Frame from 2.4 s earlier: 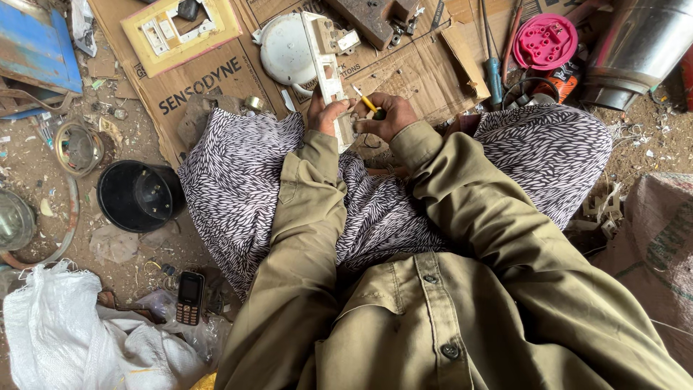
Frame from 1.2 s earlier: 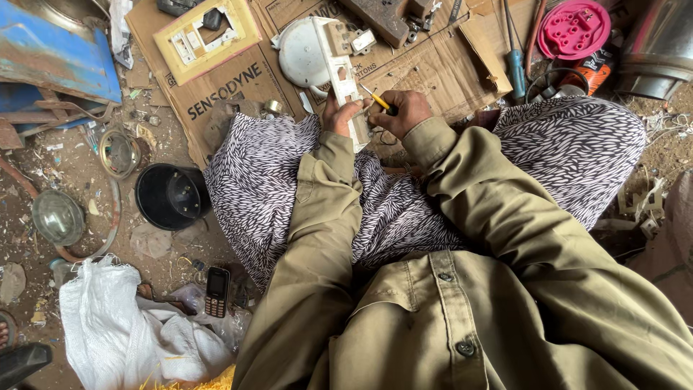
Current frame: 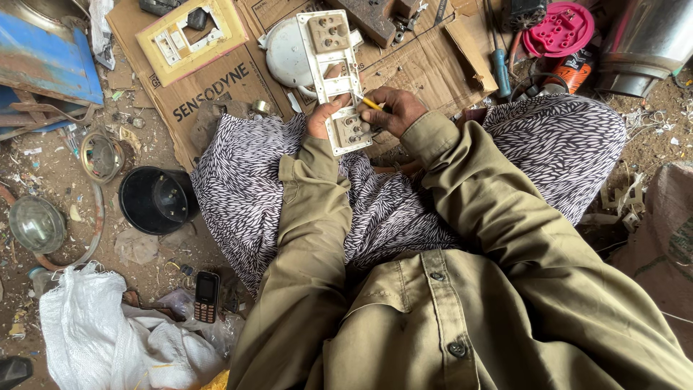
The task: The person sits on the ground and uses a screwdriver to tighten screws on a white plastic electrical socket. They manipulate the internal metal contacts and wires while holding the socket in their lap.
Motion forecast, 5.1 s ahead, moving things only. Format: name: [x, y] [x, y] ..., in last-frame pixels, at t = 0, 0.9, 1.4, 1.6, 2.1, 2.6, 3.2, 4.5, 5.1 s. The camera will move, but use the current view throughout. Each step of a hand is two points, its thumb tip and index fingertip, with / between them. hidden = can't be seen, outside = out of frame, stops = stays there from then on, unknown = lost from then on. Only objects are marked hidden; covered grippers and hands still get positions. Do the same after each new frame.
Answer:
white plastic socket panel: [335, 82] [307, 80] [308, 81] [310, 79] [321, 78] [327, 78] [326, 82] [321, 97] [319, 101]
yellow-handled screwdriver: [370, 104] [389, 71] [367, 136] [366, 136] [368, 141] [363, 144] [365, 141] [362, 124] [363, 126]
left hand: [333, 105]/[338, 70] [312, 101]/[311, 69] [314, 105]/[314, 66] [316, 107]/[316, 64] [324, 110]/[320, 62] [329, 111]/[331, 68] [330, 110]/[324, 72] [336, 114]/[321, 86] [324, 111]/[315, 89]
right hand: [363, 118]/[357, 110] [396, 96]/[401, 53] [379, 142]/[370, 137] [377, 142]/[372, 142] [376, 149]/[373, 149] [376, 154]/[366, 140] [368, 163]/[376, 147] [357, 149]/[362, 136] [357, 147]/[360, 136]

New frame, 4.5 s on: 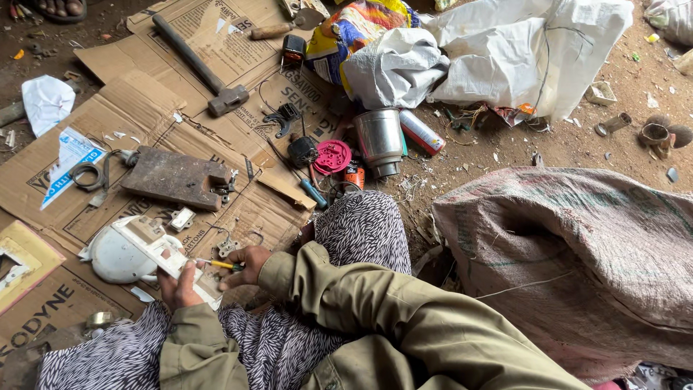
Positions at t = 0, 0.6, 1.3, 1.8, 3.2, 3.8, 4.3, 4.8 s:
white plastic socket panel: [169, 260] [167, 264] [161, 261] [180, 264] [169, 239] [171, 238] [184, 235] [189, 237]
yellow-handled screwdriver: [220, 264] [221, 266] [221, 265] hidden [232, 260] [233, 261] [239, 262] [241, 263]
left hand: [190, 268]/[165, 251] [176, 271]/[160, 256] [169, 269]/[153, 259] [177, 262]/[166, 247] [195, 265]/[170, 230] [197, 262]/[174, 231] [205, 265]/[188, 228] [204, 268]/[191, 231]
right hand: [224, 288]/[225, 275] [224, 286]/[223, 276] [222, 282]/[224, 272] [244, 228]/[245, 215] [239, 261]/[248, 266] [243, 262]/[247, 267] [247, 266]/[248, 261] [265, 285]/[257, 255]

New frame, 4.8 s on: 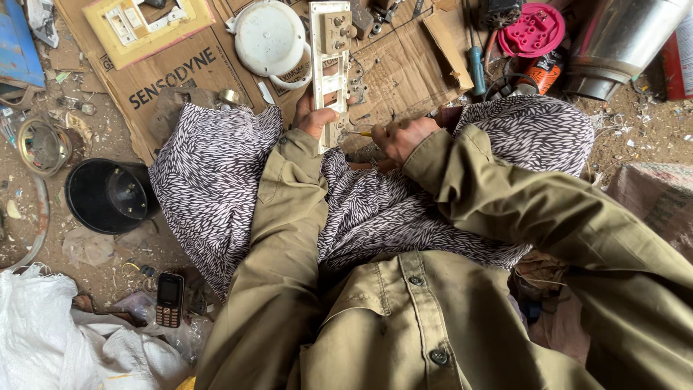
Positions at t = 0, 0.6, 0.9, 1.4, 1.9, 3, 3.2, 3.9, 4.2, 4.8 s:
white plastic socket panel: [330, 76] [334, 86] [340, 86] [341, 90] [335, 104] [317, 78] [307, 77] [313, 74] [321, 75] [313, 74]
yellow-handled screwdriver: [368, 133] [370, 142] [367, 144] [368, 146] [366, 147] [378, 107] [372, 112] [374, 136] [368, 136] [368, 130]
left hand: [330, 117]/[335, 70] [336, 119]/[338, 77] [337, 119]/[340, 78] [340, 119]/[345, 85] [335, 122]/[346, 97] [327, 105]/[321, 64] [326, 106]/[316, 62] [329, 104]/[320, 60] [331, 109]/[331, 65] [330, 99]/[328, 63]
right hand: [379, 169]/[388, 134] [378, 170]/[374, 142] [374, 156]/[365, 143] [391, 156]/[368, 131] [395, 154]/[369, 136] [376, 127]/[370, 116] [378, 125]/[371, 130] [381, 144]/[379, 136] [373, 144]/[373, 151] [387, 143]/[386, 129]

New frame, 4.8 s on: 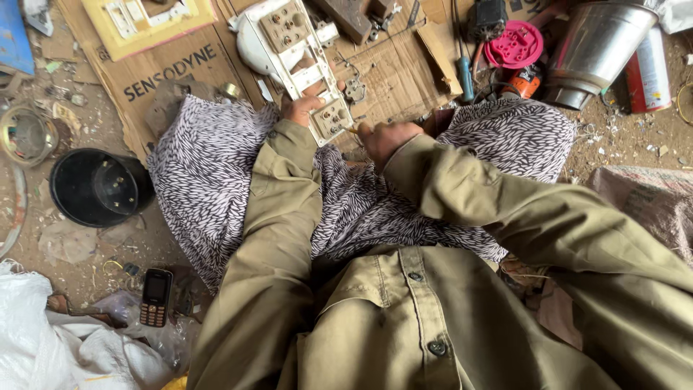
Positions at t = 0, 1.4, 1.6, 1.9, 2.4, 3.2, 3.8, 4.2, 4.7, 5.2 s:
white plastic socket panel: [303, 71] [316, 72] [314, 72] [318, 74] [317, 74] [318, 76] [319, 78] [319, 81] [324, 80] [324, 80]
yellow-handled screwdriver: [357, 131] [367, 137] [363, 137] [368, 137] [365, 139] [364, 146] [357, 144] [370, 139] [363, 138] [364, 137]
left hand: [319, 98]/[319, 61] [328, 106]/[327, 69] [331, 106]/[328, 67] [331, 107]/[329, 71] [330, 107]/[327, 71] [328, 109]/[327, 72] [328, 108]/[328, 74] [330, 104]/[331, 78] [337, 109]/[337, 79] [333, 113]/[337, 80]
right hand: [376, 144]/[375, 131] [376, 149]/[380, 150] [373, 143]/[377, 139] [374, 157]/[388, 137] [377, 149]/[376, 146] [375, 147]/[376, 150] [372, 157]/[366, 139] [375, 145]/[377, 140] [368, 146]/[370, 143] [367, 144]/[375, 146]

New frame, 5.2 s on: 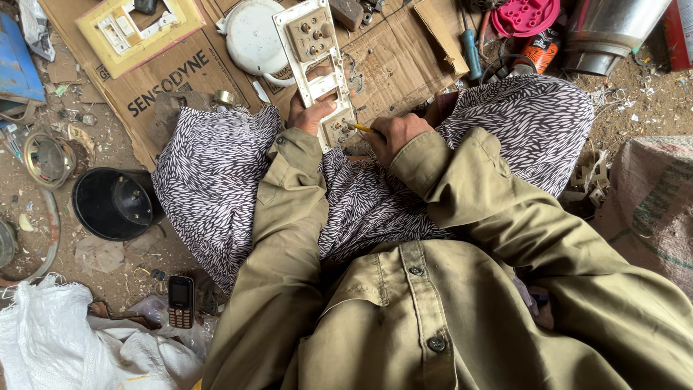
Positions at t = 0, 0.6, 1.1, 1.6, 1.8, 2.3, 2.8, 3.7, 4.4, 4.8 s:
white plastic socket panel: [317, 74] [335, 69] [326, 73] stops
yellow-handled screwdriver: [363, 128] [368, 116] [363, 115] [354, 119] [355, 116] [357, 116] [355, 118] [356, 114] [350, 115] [351, 120]
left hand: [331, 107]/[330, 72] [349, 103]/[333, 67] [331, 114]/[327, 95] [319, 115]/[317, 94] [321, 117]/[314, 97] [325, 121]/[312, 93] [326, 121]/[312, 91] [327, 120]/[320, 94] stops
right hand: [366, 134]/[376, 135] [370, 122]/[379, 128] [367, 123]/[373, 121] [370, 133]/[367, 127] [368, 133]/[367, 129] [364, 125]/[365, 132] [365, 126]/[367, 127] [363, 126]/[367, 123] [363, 133]/[363, 125] [363, 129]/[367, 118]

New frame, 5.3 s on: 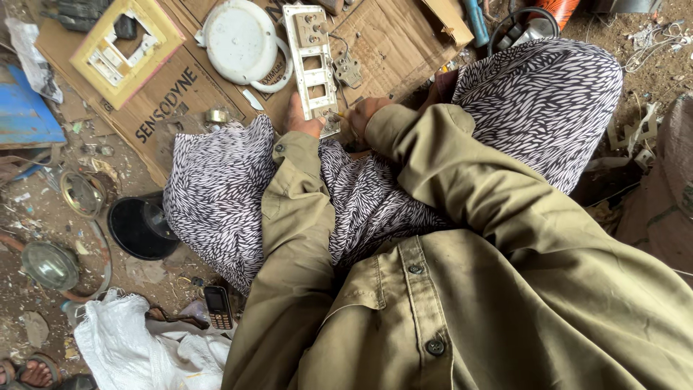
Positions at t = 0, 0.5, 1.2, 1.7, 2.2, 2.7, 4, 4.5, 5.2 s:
yellow-handled screwdriver: [341, 116] [342, 114] [350, 110] [335, 91] [336, 74] [335, 95] [332, 128] [333, 120] [328, 124]
left hand: [322, 118]/[312, 94] [323, 119]/[313, 93] [332, 124]/[299, 81] [330, 129]/[315, 92] [323, 116]/[309, 72] [290, 109]/[287, 69] [298, 111]/[295, 67] [306, 104]/[301, 66] [303, 108]/[297, 66]
right hand: [351, 121]/[359, 125] [352, 123]/[357, 131] [354, 110]/[363, 107] [346, 134]/[340, 88] [336, 125]/[332, 87] [336, 115]/[340, 106] [339, 148]/[332, 121] [352, 143]/[345, 115] [351, 157]/[335, 118]

